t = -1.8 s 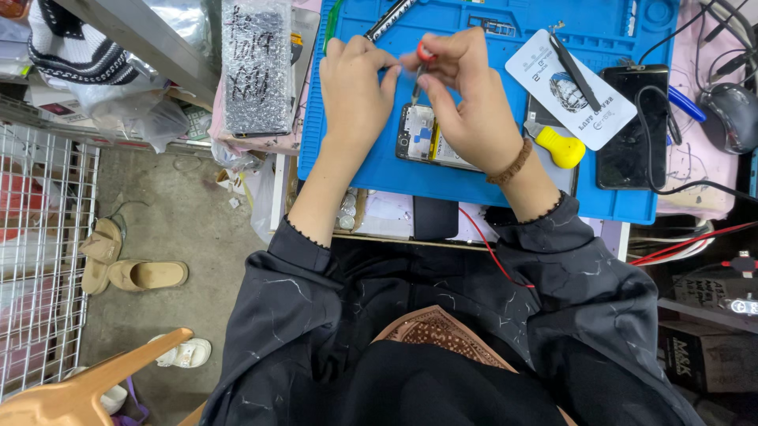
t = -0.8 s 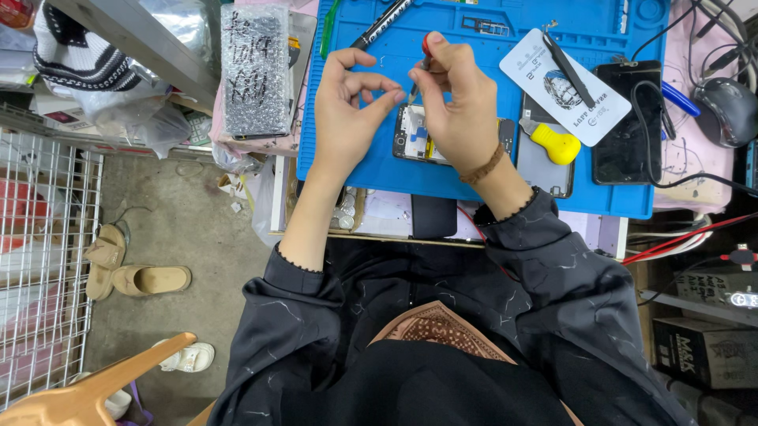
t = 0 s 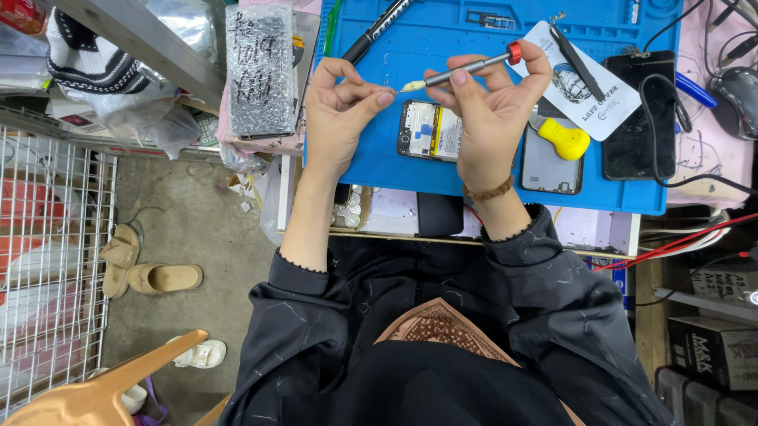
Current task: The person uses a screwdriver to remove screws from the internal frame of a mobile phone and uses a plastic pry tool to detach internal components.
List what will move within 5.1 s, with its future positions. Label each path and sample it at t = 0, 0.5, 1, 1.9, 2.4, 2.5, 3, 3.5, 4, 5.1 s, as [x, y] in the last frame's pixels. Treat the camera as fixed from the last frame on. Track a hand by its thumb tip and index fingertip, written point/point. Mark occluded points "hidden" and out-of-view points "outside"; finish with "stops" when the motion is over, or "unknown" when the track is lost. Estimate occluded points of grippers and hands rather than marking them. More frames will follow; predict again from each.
precision screwdriver with red cap: [461, 71] [460, 73] [462, 68] [437, 110] [430, 114] [428, 116] [416, 124] [406, 124] [412, 128] [435, 128]
left hand: [387, 95]/[358, 79] [388, 95]/[357, 86] [393, 98]/[363, 91] [414, 130]/[403, 113] [415, 130]/[404, 113] [416, 131]/[404, 115] [411, 131]/[404, 115] [410, 131]/[406, 113] [384, 94]/[373, 61] [384, 119]/[369, 87]
right hand: [460, 75]/[514, 39] [451, 82]/[509, 53] [450, 77]/[507, 41] [431, 126]/[461, 81] [424, 132]/[448, 88] [422, 136]/[443, 95] [402, 145]/[416, 102] [407, 147]/[411, 114] [414, 145]/[419, 112] [413, 132]/[445, 101]

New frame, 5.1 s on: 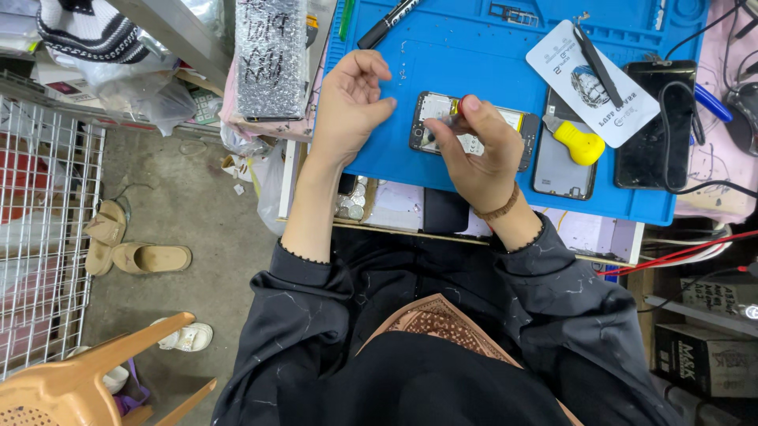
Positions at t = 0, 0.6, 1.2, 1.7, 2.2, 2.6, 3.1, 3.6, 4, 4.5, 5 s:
precision screwdriver with red cap: [454, 118] [438, 120] [508, 94] [495, 102] [498, 100] [505, 96] [496, 99] [489, 103] [493, 103] [486, 102] [491, 97]
left hand: [397, 107]/[384, 72] [402, 84]/[398, 61] [395, 79]/[395, 65] [406, 82]/[399, 79] [419, 85]/[411, 72] [443, 121]/[429, 104] [445, 122]/[430, 107] [440, 122]/[428, 112] [440, 123]/[428, 113] [443, 121]/[429, 113] [430, 117]/[406, 89]
right hand: [429, 121]/[468, 90] [420, 129]/[435, 104] [511, 87]/[558, 64] [494, 97]/[542, 69] [501, 93]/[548, 59] [504, 94]/[556, 73] [487, 102]/[542, 82] [479, 107]/[531, 86] [485, 106]/[540, 87] [476, 109]/[524, 89] [483, 102]/[534, 84]

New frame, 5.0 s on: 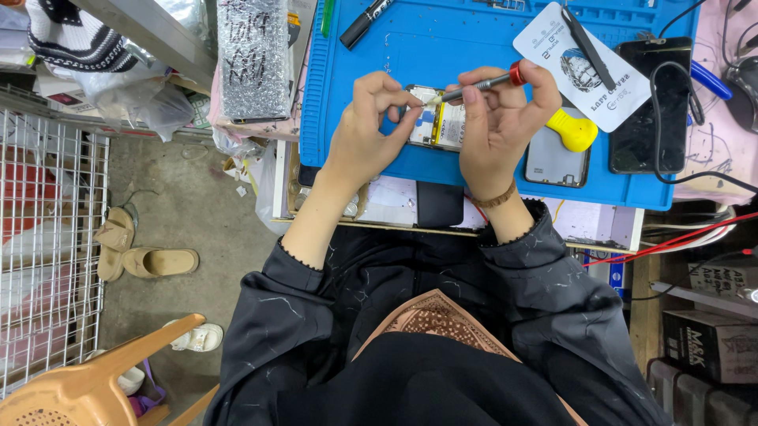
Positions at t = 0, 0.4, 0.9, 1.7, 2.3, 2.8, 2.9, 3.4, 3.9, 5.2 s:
precision screwdriver with red cap: [476, 88] [488, 80] [495, 76] [493, 78] [490, 78] [460, 72] [450, 71] [444, 61] [444, 67] [456, 68]
left hand: [418, 110]/[391, 83] [422, 111]/[396, 67] [416, 115]/[425, 109] [413, 118]/[422, 113] [414, 118]/[422, 114] [413, 117]/[422, 111] [413, 116]/[420, 111] [413, 115]/[420, 109] [370, 56]/[373, 34] [402, 41]/[392, 45]
right hand: [469, 93]/[518, 72] [480, 83]/[533, 59] [492, 76]/[545, 46] [488, 77]/[542, 46] [482, 78]/[533, 46] [442, 84]/[468, 40] [429, 86]/[454, 34] [442, 82]/[455, 37] [435, 81]/[452, 42] [450, 83]/[473, 33]

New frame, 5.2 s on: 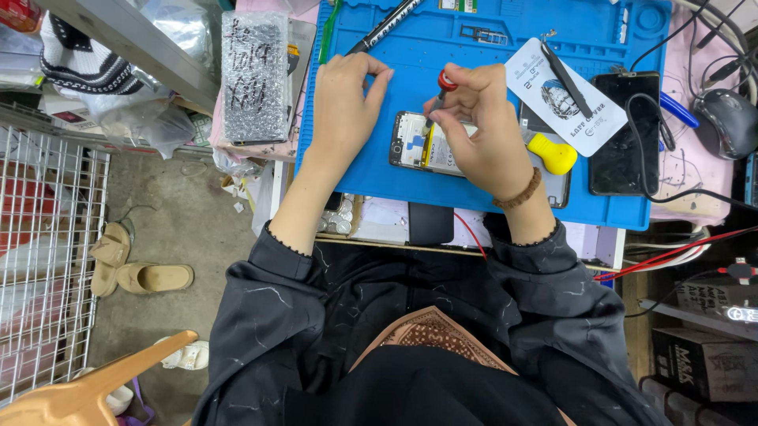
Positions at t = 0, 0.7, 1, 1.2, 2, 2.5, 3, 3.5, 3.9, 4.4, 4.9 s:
precision screwdriver with red cap: [438, 102] [430, 109] [443, 99] [468, 106] [472, 116] [468, 121] [480, 109] [429, 109] [431, 107] [425, 111] [410, 119]
left hand: [390, 75]/[381, 78] [399, 87]/[375, 70] [414, 125]/[380, 101] [418, 140]/[380, 120] [417, 145]/[374, 140] [415, 141]/[378, 138] [391, 130]/[369, 108] [373, 155]/[378, 120] stops
right hand: [433, 115]/[452, 72] [425, 122]/[432, 84] [433, 116]/[458, 72] [460, 109]/[504, 82] [473, 114]/[520, 81] [466, 121]/[515, 98] [477, 109]/[529, 85] [426, 116]/[456, 83] [427, 115]/[454, 81] [422, 118]/[446, 86] [396, 126]/[409, 92]

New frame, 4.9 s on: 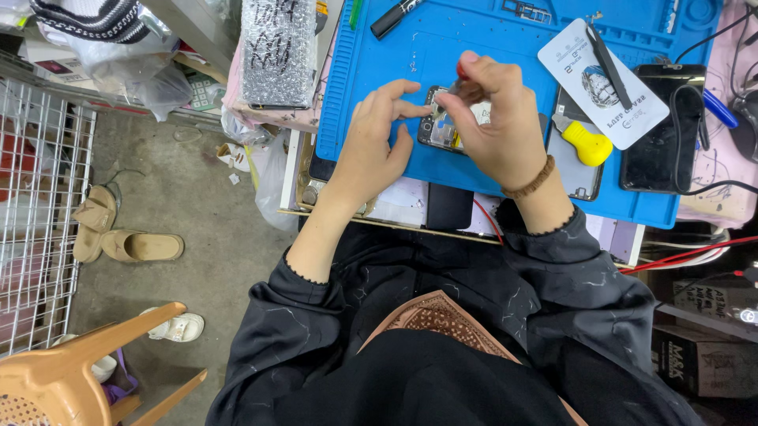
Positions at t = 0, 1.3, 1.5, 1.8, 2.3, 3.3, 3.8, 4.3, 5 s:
precision screwdriver with red cap: [457, 86] [447, 75] [435, 94] [448, 83] [439, 89] [539, 82] [537, 83] [534, 73] [528, 78]
left hand: [403, 128]/[412, 85] [444, 140]/[438, 93] [444, 137]/[435, 89] [442, 135]/[438, 81] [441, 138]/[441, 73] [403, 80]/[403, 74] [384, 103]/[379, 100] [441, 103]/[440, 99] [438, 98]/[440, 98]
right hand: [438, 94]/[463, 55] [449, 90]/[457, 46] [435, 103]/[437, 73] [438, 92]/[450, 54] [437, 104]/[447, 66] [540, 76]/[595, 45] [535, 75]/[593, 42] [529, 71]/[597, 40] [513, 80]/[582, 48]

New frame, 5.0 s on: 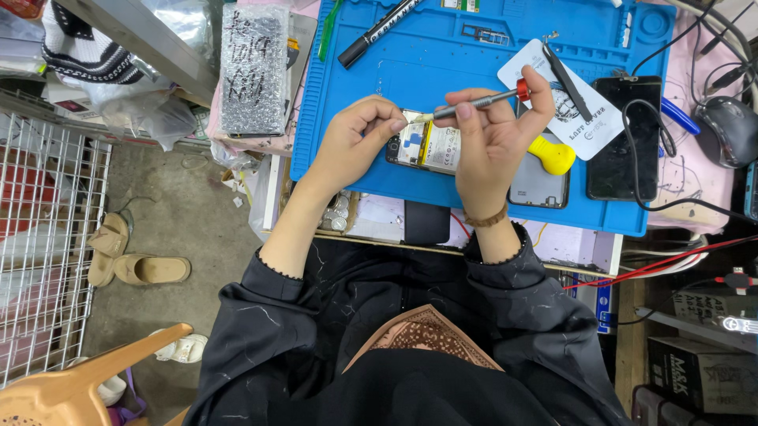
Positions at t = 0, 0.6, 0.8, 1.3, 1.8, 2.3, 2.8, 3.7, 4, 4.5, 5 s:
precision screwdriver with red cap: [475, 104] [473, 89] [458, 75] [430, 75] [395, 80] [386, 83] [413, 73] [399, 72] [405, 71] [420, 88] [495, 100]
left hand: [399, 123]/[402, 123] [388, 111]/[392, 104] [390, 121]/[387, 100] [397, 134]/[382, 94] [388, 121]/[379, 90] [384, 113]/[378, 90] [375, 108]/[373, 87] [372, 107]/[368, 90] [387, 117]/[374, 84] [406, 140]/[357, 61] [350, 80]/[351, 59]
right hand: [462, 106]/[520, 76] [451, 100]/[524, 60] [443, 87]/[501, 39] [420, 90]/[458, 37] [410, 77]/[400, 38] [395, 85]/[392, 43] [400, 72]/[417, 27] [392, 78]/[394, 31] [401, 83]/[410, 34] [405, 90]/[429, 54] [488, 92]/[527, 59]

